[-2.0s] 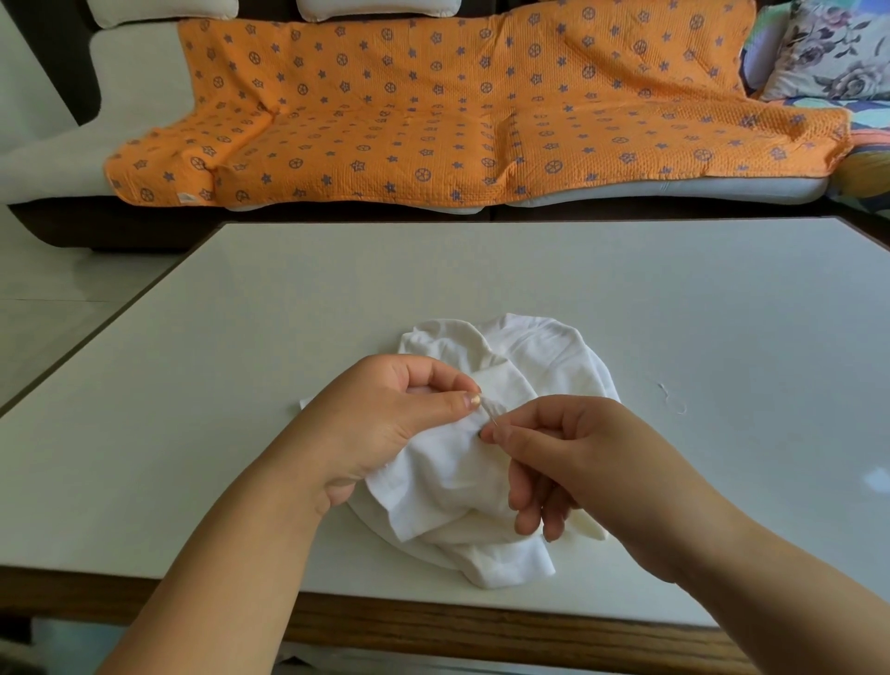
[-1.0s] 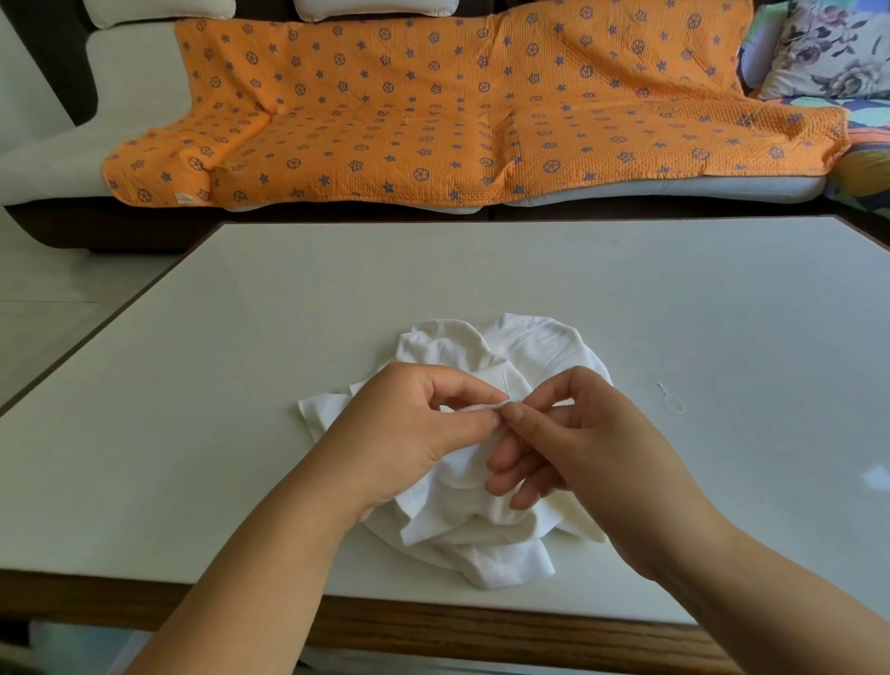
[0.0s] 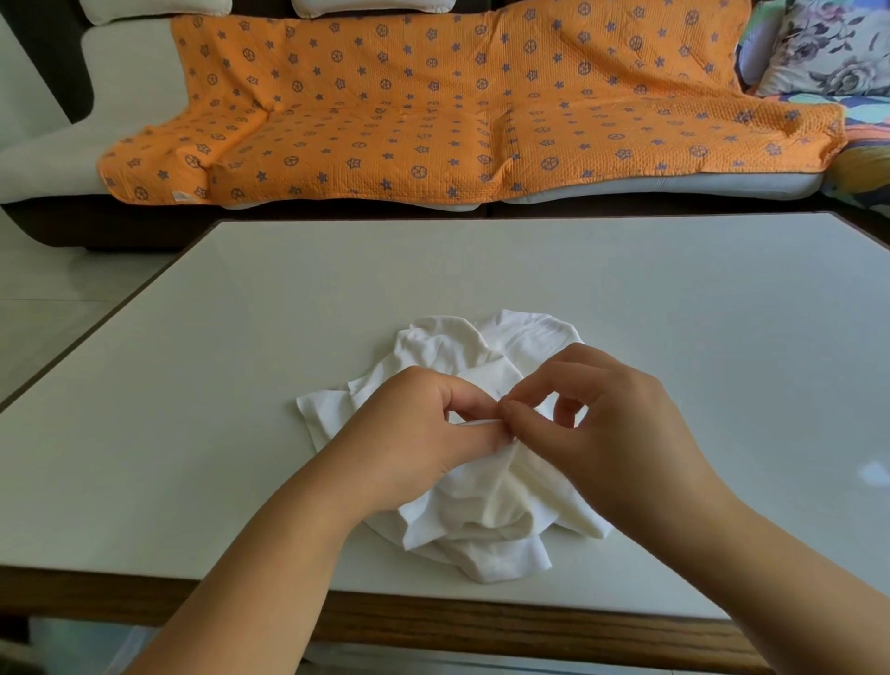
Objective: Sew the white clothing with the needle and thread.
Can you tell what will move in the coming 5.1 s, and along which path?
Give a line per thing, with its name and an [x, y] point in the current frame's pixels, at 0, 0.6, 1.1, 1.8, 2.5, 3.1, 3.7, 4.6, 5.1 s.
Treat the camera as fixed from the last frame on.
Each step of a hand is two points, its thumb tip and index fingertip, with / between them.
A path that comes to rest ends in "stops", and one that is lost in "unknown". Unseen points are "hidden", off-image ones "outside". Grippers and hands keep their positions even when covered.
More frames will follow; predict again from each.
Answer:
sewing needle with white thread: [498, 402] [649, 282] [617, 287] [633, 295] [512, 378] [543, 360] [527, 363] [498, 412] [488, 419]
left hand: [521, 419]/[527, 420] [513, 432]/[528, 422] [504, 437]/[518, 431] [491, 443]/[506, 437] [484, 414]/[495, 414] [484, 411]/[493, 408] [476, 423]/[482, 416] [472, 413]/[480, 409] [481, 428]/[487, 422]
right hand: [508, 400]/[508, 414] [657, 264]/[656, 269] [629, 285]/[624, 290] [645, 299]/[635, 301] [520, 388]/[523, 395] [554, 361]/[558, 377] [534, 364]/[540, 380] [519, 409]/[499, 419] [508, 422]/[496, 434]

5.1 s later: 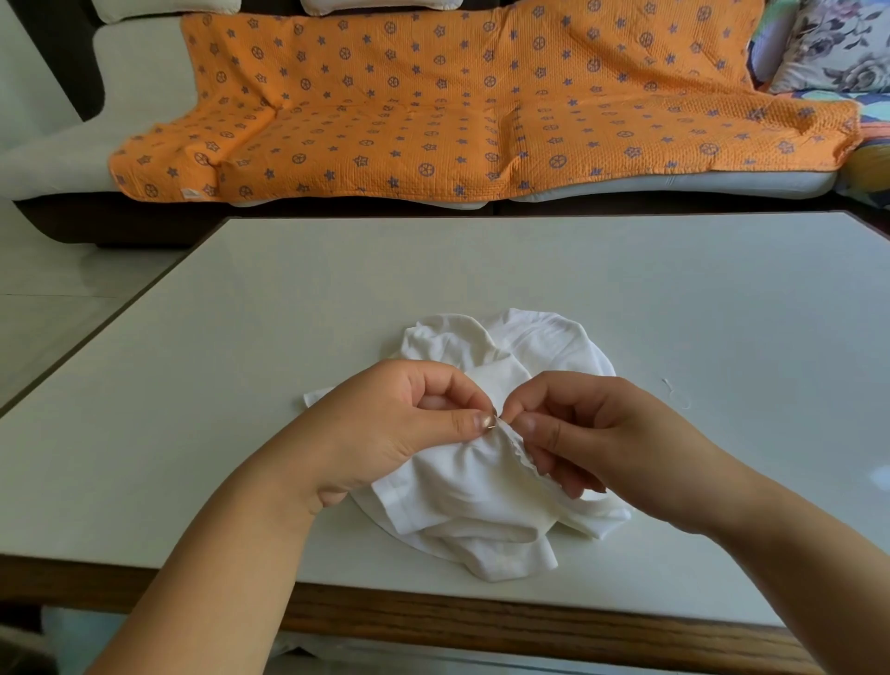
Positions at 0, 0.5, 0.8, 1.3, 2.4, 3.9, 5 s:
sewing needle with white thread: [496, 418] [507, 427] [509, 430] [500, 427] [669, 283] [485, 411] [496, 389]
left hand: [489, 426]/[495, 420] [504, 438]/[510, 431] [511, 436]/[516, 432] [498, 428]/[506, 429] [491, 414]/[490, 410] [478, 405]/[478, 402] [499, 419]/[513, 403]
right hand: [516, 421]/[504, 432] [514, 445]/[504, 414] [508, 442]/[501, 426] [506, 431]/[509, 427] [646, 299]/[653, 297] [489, 421]/[489, 436] [504, 400]/[509, 407]

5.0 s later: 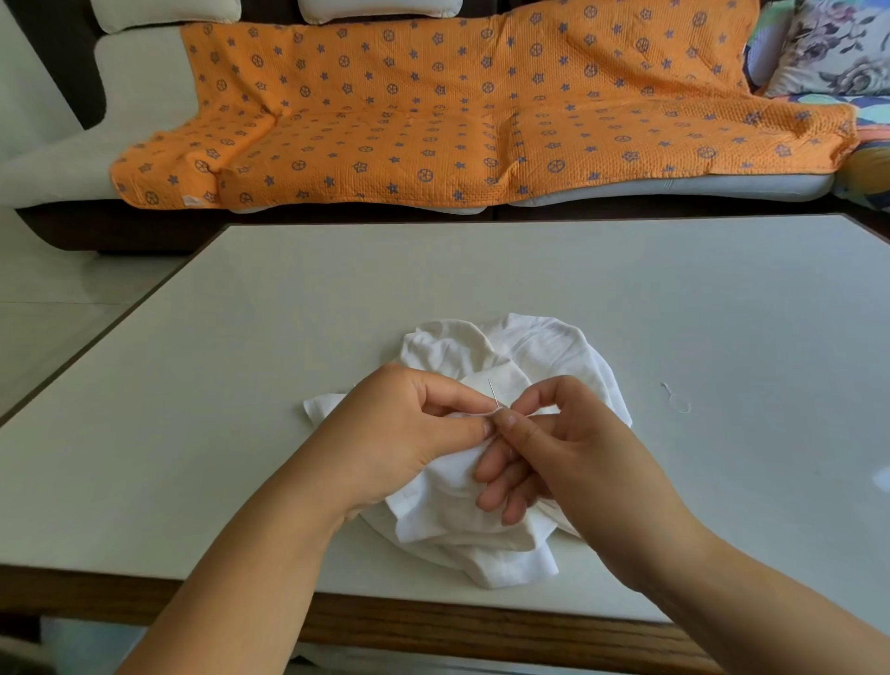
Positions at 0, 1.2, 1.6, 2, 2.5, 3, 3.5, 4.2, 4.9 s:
white garment: [462, 466] [491, 466] [487, 465] [471, 459] [477, 457] [483, 459] [481, 459] [479, 468] [488, 457]
sewing needle with white thread: [495, 395] [641, 295] [635, 313] [496, 413] [526, 371] [504, 416] [500, 421] [506, 425] [599, 335]
left hand: [498, 426]/[512, 409] [502, 434]/[514, 428] [493, 434]/[504, 427] [488, 412]/[499, 413] [483, 418]/[489, 409] [487, 423]/[492, 412] [486, 420]/[495, 409] [502, 438]/[509, 430] [487, 417]/[493, 414]
right hand: [503, 407]/[508, 414] [652, 298]/[646, 302] [643, 314]/[634, 316] [500, 427]/[500, 436] [524, 387]/[522, 402] [527, 421]/[509, 428] [515, 428]/[506, 436] [519, 439]/[505, 423] [608, 330]/[611, 333]

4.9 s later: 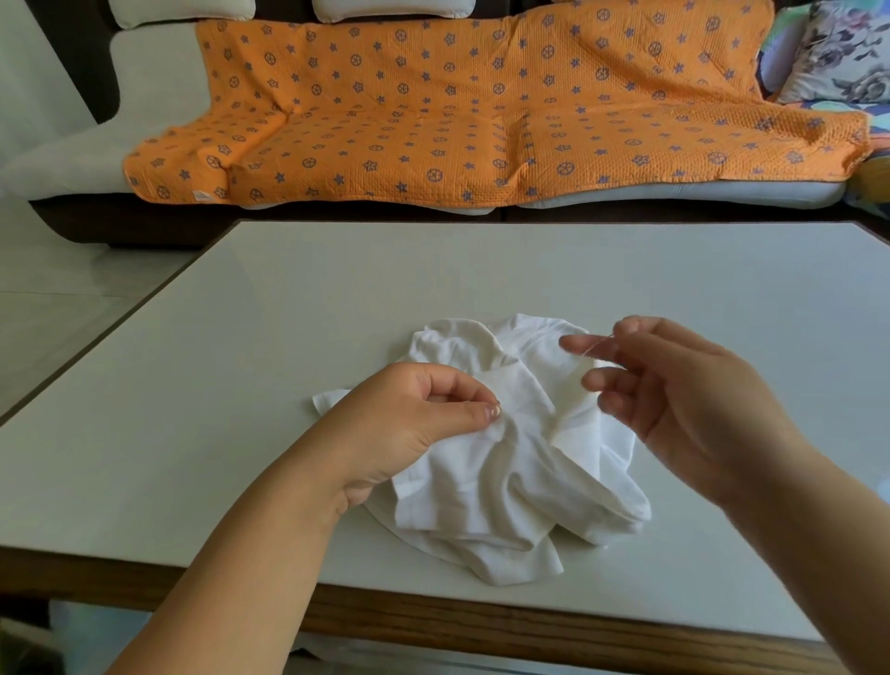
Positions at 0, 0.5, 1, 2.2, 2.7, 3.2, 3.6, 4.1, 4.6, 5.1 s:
white garment: [498, 454] [500, 451] [496, 450] [473, 459] [467, 476] [498, 459] [499, 459] [498, 455] [490, 457] [485, 456]
sewing needle with white thread: [610, 335] [703, 307] [564, 359] [503, 411] [518, 389] [636, 309] [683, 288] [587, 322] [504, 390] [499, 420]
left hand: [497, 414]/[503, 411] [484, 404]/[484, 401] [480, 402]/[484, 400] [498, 420]/[502, 404] [509, 431]/[526, 420] [506, 425]/[520, 418] [499, 431]/[513, 426] [495, 424]/[509, 420] [482, 428]/[494, 426] [475, 418]/[487, 417]
right hand: [619, 331]/[622, 333] [680, 316]/[672, 321] [563, 370]/[561, 378] [508, 414]/[504, 431] [516, 401]/[507, 415] [626, 318]/[622, 317] [672, 299]/[667, 300] [599, 332]/[591, 333] [508, 407]/[498, 416] [514, 425]/[503, 437]

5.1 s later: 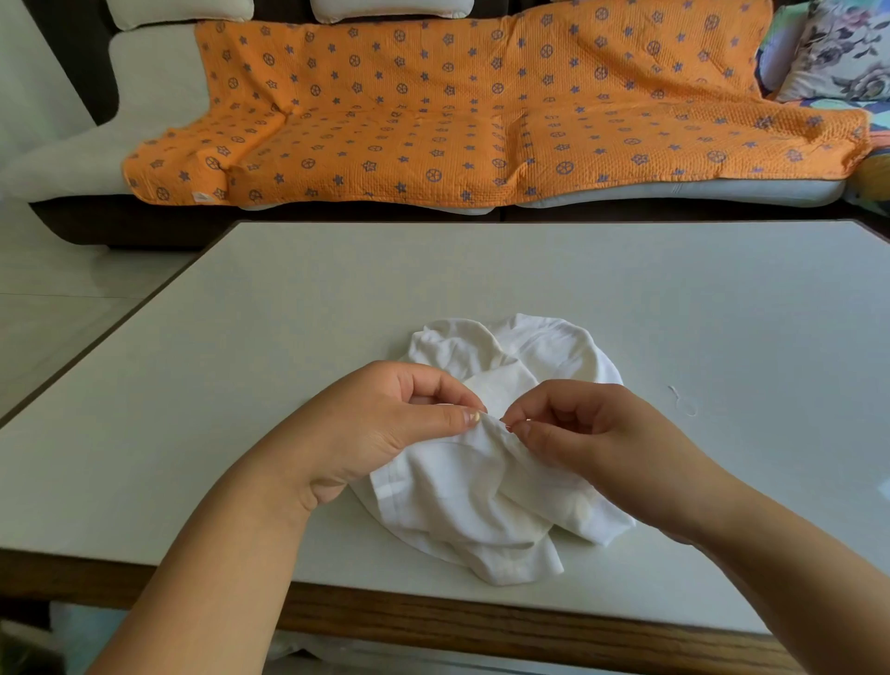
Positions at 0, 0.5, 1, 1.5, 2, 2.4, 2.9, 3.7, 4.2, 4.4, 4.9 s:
white garment: [484, 457] [484, 459] [485, 467] [487, 464] [494, 463] [498, 452] stops
sewing needle with white thread: [498, 420] [494, 420] [510, 425] [500, 416] [533, 377] [662, 306] [684, 292] [586, 327] [588, 319] [585, 320] [532, 396]
left hand: [474, 419]/[486, 417] [483, 428]/[490, 422] [505, 445]/[506, 436] [508, 439]/[505, 433] [506, 436]/[503, 433] [501, 419]/[484, 412] [489, 416]/[470, 409] [520, 407]/[523, 404] [529, 394]/[532, 385] [525, 398]/[528, 394] [516, 381]/[518, 385]
right hand: [513, 426]/[502, 437] [508, 432]/[499, 443] [517, 434]/[506, 420] [511, 431]/[504, 430] [562, 363]/[553, 379] [643, 313]/[639, 312] [667, 303]/[656, 308] [597, 344]/[593, 348] [589, 338]/[590, 336] [588, 339]/[588, 336] [540, 399]/[540, 419]

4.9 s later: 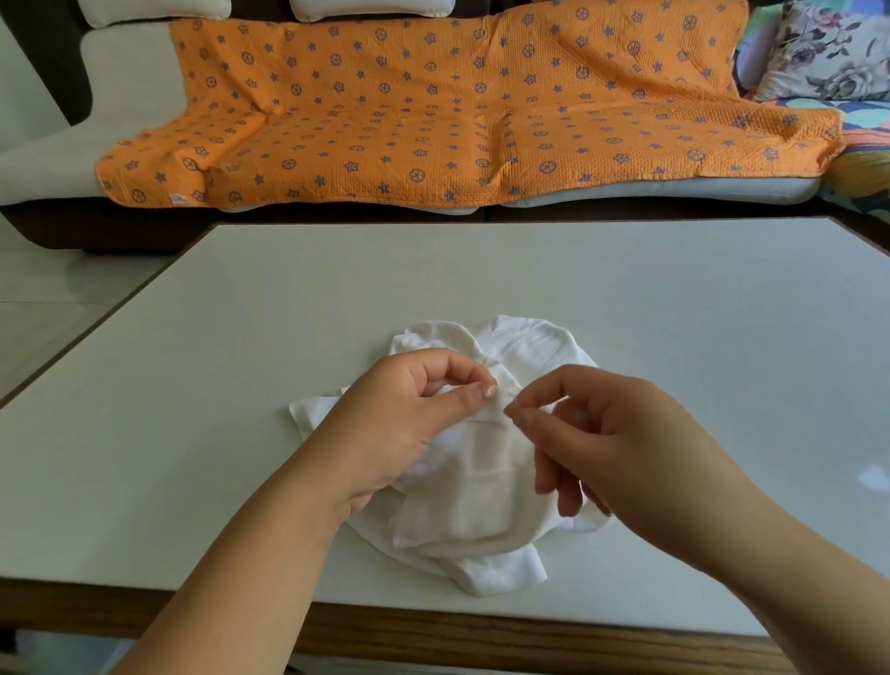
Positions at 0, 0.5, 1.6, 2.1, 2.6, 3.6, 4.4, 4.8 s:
sewing needle with white thread: [508, 402] [505, 407] [509, 405] [505, 398] [503, 395] [605, 316] [569, 319] [518, 349]
left hand: [492, 387]/[495, 390] [488, 385]/[494, 388] [501, 403]/[507, 403] [497, 411]/[494, 407] [503, 419]/[487, 408] [506, 423]/[514, 420] [507, 425]/[517, 425] [498, 422]/[504, 421]
right hand: [516, 406]/[516, 426] [513, 411]/[510, 429] [515, 405]/[515, 425] [505, 406]/[497, 384] [514, 387]/[505, 403] [610, 309]/[610, 307] [562, 340]/[558, 343] [522, 374]/[519, 380]

